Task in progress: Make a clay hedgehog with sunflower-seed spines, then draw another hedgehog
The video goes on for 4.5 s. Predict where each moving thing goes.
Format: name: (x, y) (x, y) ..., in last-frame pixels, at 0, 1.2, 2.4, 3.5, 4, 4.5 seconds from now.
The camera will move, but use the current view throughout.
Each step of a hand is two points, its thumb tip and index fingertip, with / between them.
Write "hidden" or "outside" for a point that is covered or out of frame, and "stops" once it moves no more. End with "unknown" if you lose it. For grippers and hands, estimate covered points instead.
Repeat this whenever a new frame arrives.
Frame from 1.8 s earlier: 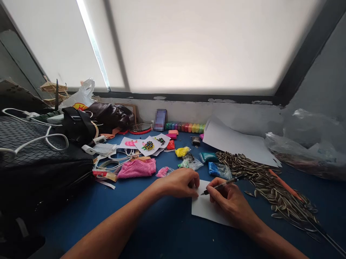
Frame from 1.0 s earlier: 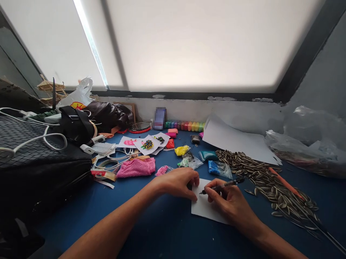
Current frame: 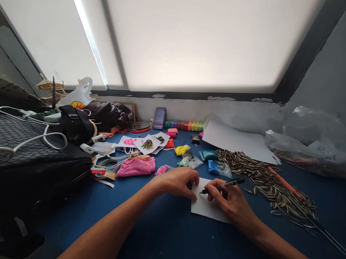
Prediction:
black ballpoint pen: (222, 186) (224, 186) (227, 186) (228, 184) stops
left hand: (196, 202)/(197, 187) (197, 205)/(197, 186) (196, 204)/(197, 187) (196, 205)/(200, 184) (197, 204)/(202, 184) (205, 210)/(208, 188)
right hand: (206, 185)/(208, 200) (208, 184)/(212, 203) (213, 183)/(217, 202) (215, 182)/(218, 200) stops

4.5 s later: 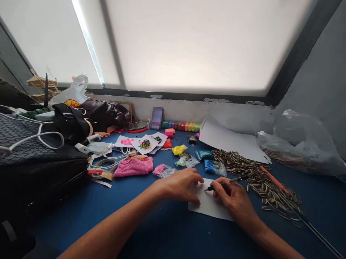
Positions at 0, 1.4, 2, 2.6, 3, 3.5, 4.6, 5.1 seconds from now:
black ballpoint pen: (226, 183) (231, 185) (238, 186) (243, 188) (244, 190) (246, 188) (245, 188) (227, 196)
left hand: (201, 208)/(204, 186) (200, 209)/(205, 186) (201, 208)/(206, 189) (202, 208)/(206, 189) (201, 207)/(206, 190) (199, 207)/(203, 189) (199, 208)/(205, 188) (192, 203)/(202, 181)
right hand: (212, 181)/(214, 197) (218, 181)/(221, 198) (226, 182)/(229, 196) (229, 184)/(233, 199) (230, 187)/(233, 200) (230, 184)/(232, 198) (229, 187)/(236, 203) (210, 195)/(208, 197)

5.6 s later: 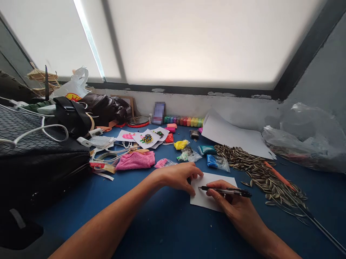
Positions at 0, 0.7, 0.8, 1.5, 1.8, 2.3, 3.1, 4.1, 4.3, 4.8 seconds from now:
black ballpoint pen: (225, 191) (230, 192) (232, 191) (242, 185) (244, 184) (248, 181) (247, 183) (240, 189) (236, 190) (233, 190)
right hand: (209, 188)/(206, 189) (213, 189)/(212, 198) (215, 189)/(216, 200) (228, 187)/(233, 198) (232, 185)/(237, 196) (235, 182)/(237, 193) (234, 185)/(239, 196) (221, 185)/(217, 189) (218, 187)/(215, 186) (216, 187)/(212, 186)

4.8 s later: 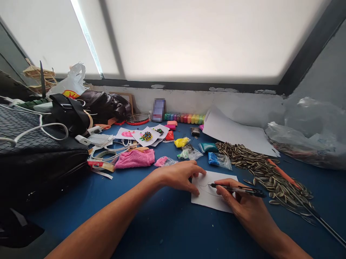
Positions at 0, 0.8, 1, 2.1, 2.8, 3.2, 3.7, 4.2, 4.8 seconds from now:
black ballpoint pen: (236, 189) (238, 190) (240, 191) (246, 196) (246, 195) (244, 195) (246, 194) (246, 194) (250, 193)
right hand: (218, 186)/(214, 185) (219, 186)/(217, 192) (220, 187)/(218, 194) (224, 190)/(226, 204) (223, 190)/(226, 203) (224, 191)/(225, 205) (223, 190)/(226, 205) (225, 191)/(227, 205) (227, 189)/(231, 203)

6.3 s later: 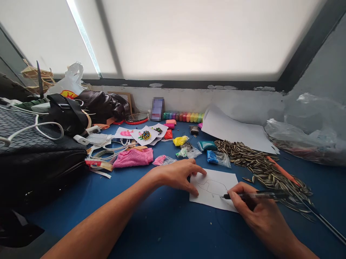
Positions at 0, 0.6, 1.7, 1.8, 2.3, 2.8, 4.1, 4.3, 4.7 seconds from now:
black ballpoint pen: (254, 196) (253, 195) (263, 185) (260, 182) (248, 186) (248, 186) (270, 182) (264, 187) (234, 187)
left hand: (200, 198)/(207, 178) (199, 197)/(207, 177) (201, 191)/(206, 175) (200, 182)/(205, 173) (195, 173)/(199, 172) (194, 174)/(199, 171) (195, 176)/(198, 171) (195, 174)/(200, 165) (195, 192)/(199, 178)
right hand: (229, 190)/(231, 203) (230, 190)/(233, 205) (242, 182)/(243, 198) (243, 180)/(246, 197) (245, 196)/(269, 210) (247, 197)/(269, 213) (264, 177)/(261, 187) (248, 181)/(245, 190) (216, 178)/(214, 190)

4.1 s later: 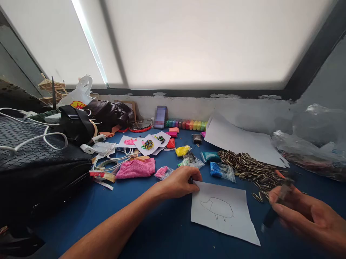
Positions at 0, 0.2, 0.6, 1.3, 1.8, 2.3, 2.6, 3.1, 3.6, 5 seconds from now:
black ballpoint pen: (277, 204) (270, 210) (237, 208) (228, 211) (230, 212) (229, 211) (229, 211) (243, 204) (237, 202) (239, 201)
left hand: (196, 191)/(200, 185) (196, 189)/(202, 178) (196, 209)/(201, 193) stops
right hand: (270, 197)/(267, 208) (252, 202)/(250, 211) (217, 196)/(216, 209) (212, 198)/(206, 207) (214, 199)/(208, 208) (213, 198)/(208, 207) (213, 198)/(209, 208) (223, 194)/(216, 200) (217, 196)/(220, 211) (218, 195)/(222, 211)

